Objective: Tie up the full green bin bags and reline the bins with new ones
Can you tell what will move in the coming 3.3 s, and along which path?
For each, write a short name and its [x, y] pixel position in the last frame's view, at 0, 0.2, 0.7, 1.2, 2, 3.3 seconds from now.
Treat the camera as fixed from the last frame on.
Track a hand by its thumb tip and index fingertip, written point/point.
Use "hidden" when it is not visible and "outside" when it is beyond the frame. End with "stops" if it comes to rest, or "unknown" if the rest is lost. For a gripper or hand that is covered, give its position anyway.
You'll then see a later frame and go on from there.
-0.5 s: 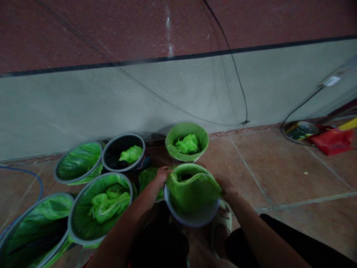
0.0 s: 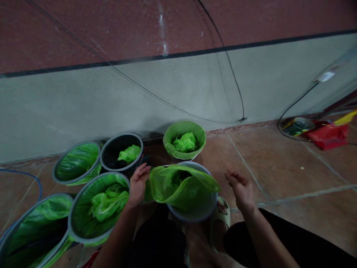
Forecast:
left hand: [151, 173]/[147, 164] [154, 174]/[145, 168] [147, 193]/[149, 190] [144, 190]/[146, 185] [178, 181]/[180, 176] [180, 181]/[182, 177]
right hand: [225, 173]/[226, 172] [200, 171]/[203, 164] [213, 166]/[207, 163] [214, 172]/[210, 163] [190, 187]/[186, 188] [194, 173]/[190, 172]

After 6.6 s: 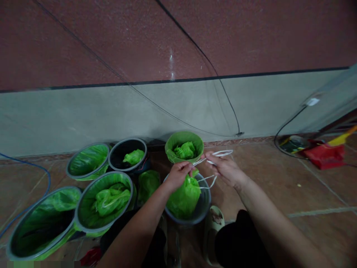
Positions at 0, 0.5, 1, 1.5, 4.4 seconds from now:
left hand: [194, 164]/[195, 173] [188, 163]/[188, 171] [203, 183]/[199, 189] [193, 167]/[193, 173] [198, 168]/[198, 168]
right hand: [205, 154]/[204, 158] [199, 190]/[208, 195] [196, 171]/[201, 180] [195, 168]/[194, 177] [197, 168]/[195, 173]

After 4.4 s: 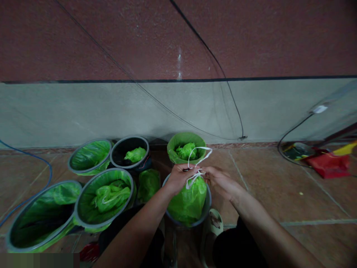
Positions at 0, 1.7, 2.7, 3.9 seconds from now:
left hand: [202, 170]/[202, 169] [192, 160]/[188, 171] [198, 170]/[195, 174] [198, 171]/[194, 172]
right hand: [200, 170]/[198, 174] [202, 164]/[206, 177] [194, 177]/[192, 177] [195, 172]/[196, 179]

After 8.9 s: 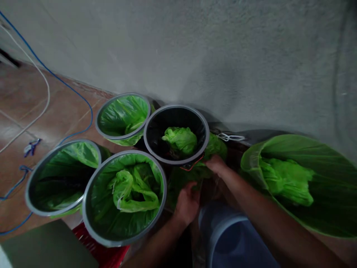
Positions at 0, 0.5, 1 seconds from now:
green drawstring bin bag: [215, 147] [214, 155] [212, 160]
crumpled green bin bag: [183, 182] [187, 188] [182, 193]
left hand: [196, 192]/[198, 184] [185, 202]/[179, 184] [193, 218]/[201, 215]
right hand: [202, 162]/[206, 160] [202, 163]/[201, 160] [192, 185]/[189, 187]

